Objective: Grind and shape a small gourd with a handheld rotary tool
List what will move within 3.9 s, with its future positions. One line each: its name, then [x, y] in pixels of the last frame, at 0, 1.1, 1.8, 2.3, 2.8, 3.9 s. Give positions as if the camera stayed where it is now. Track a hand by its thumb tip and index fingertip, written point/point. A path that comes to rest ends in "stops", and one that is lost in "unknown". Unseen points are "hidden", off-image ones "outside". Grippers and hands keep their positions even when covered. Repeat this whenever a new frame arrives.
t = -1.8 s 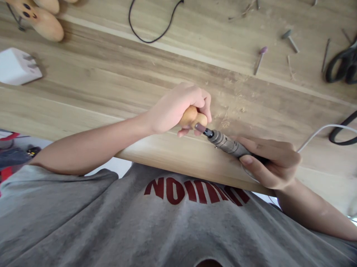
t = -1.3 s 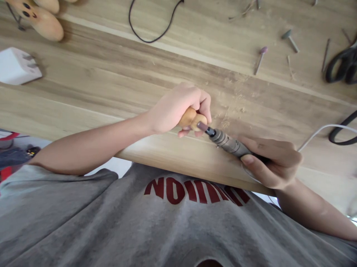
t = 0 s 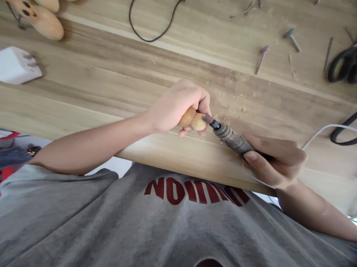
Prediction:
left hand: [206, 104]/[202, 120] [204, 102]/[199, 116] [196, 97]/[194, 116] [199, 94]/[193, 118] stops

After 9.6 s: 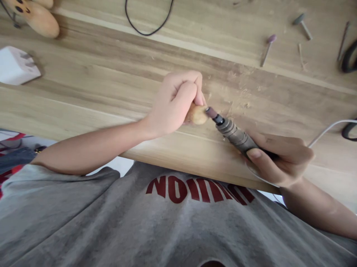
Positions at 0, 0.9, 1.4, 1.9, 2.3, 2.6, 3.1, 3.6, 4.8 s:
gray handheld rotary tool: [241, 139] [240, 141] [236, 145] [238, 139] [237, 142] [237, 141] [234, 145] [236, 141] [235, 142]
left hand: [197, 91]/[194, 107] [199, 92]/[197, 99] [194, 94]/[198, 100] [195, 94]/[197, 100] [195, 92]/[195, 101] [196, 93]/[196, 102] [195, 92]/[199, 100] [193, 93]/[196, 101] [190, 90]/[194, 99]

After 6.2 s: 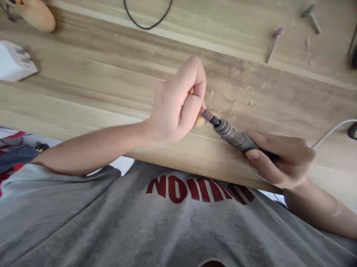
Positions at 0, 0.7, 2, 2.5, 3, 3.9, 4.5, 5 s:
small plain tan gourd: [200, 119] [202, 98] [202, 109] [202, 111] [199, 117] [196, 122] [197, 121] [196, 124]
gray handheld rotary tool: [240, 140] [253, 130] [241, 141] [241, 141] [241, 139] [238, 144] [235, 147] [237, 144]
left hand: [195, 90]/[194, 103] [209, 81]/[210, 89] [209, 86]/[206, 71] [209, 84]/[206, 79] [205, 87]/[205, 80] [204, 102]/[213, 91] [206, 103]/[215, 96] [208, 101]/[214, 97]
right hand: [247, 148]/[231, 141] [260, 140]/[247, 148] [250, 146]/[233, 147] [250, 149]/[230, 143] [248, 150]/[228, 143] [245, 154]/[230, 135] stops

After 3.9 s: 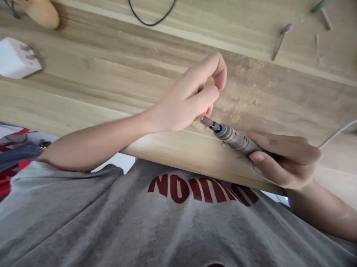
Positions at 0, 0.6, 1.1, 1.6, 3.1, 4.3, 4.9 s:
left hand: [208, 100]/[218, 88] [211, 101]/[220, 94] [212, 99]/[219, 95] [212, 96]/[219, 95] [209, 93]/[215, 91] [219, 91]/[212, 91] [215, 96]/[212, 90]

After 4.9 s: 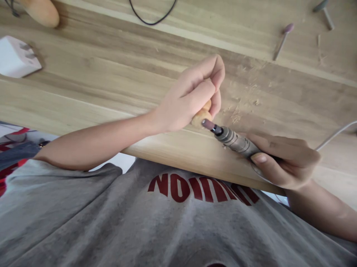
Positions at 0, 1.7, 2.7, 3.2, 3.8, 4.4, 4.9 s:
small plain tan gourd: [202, 115] [212, 105] [212, 105] [212, 100] stops
gray handheld rotary tool: [243, 145] [258, 133] [242, 141] [247, 138] [243, 140] stops
left hand: [215, 96]/[212, 90] [238, 78]/[231, 94] [226, 68]/[214, 100] [215, 64]/[212, 93] [215, 66]/[212, 93] [217, 64]/[213, 95] [219, 61]/[211, 93]
right hand: [253, 153]/[233, 139] [265, 142]/[244, 142] [252, 151]/[235, 142] [251, 148]/[237, 148] [250, 147]/[238, 148] [253, 148]/[238, 148] [250, 148]/[237, 146]

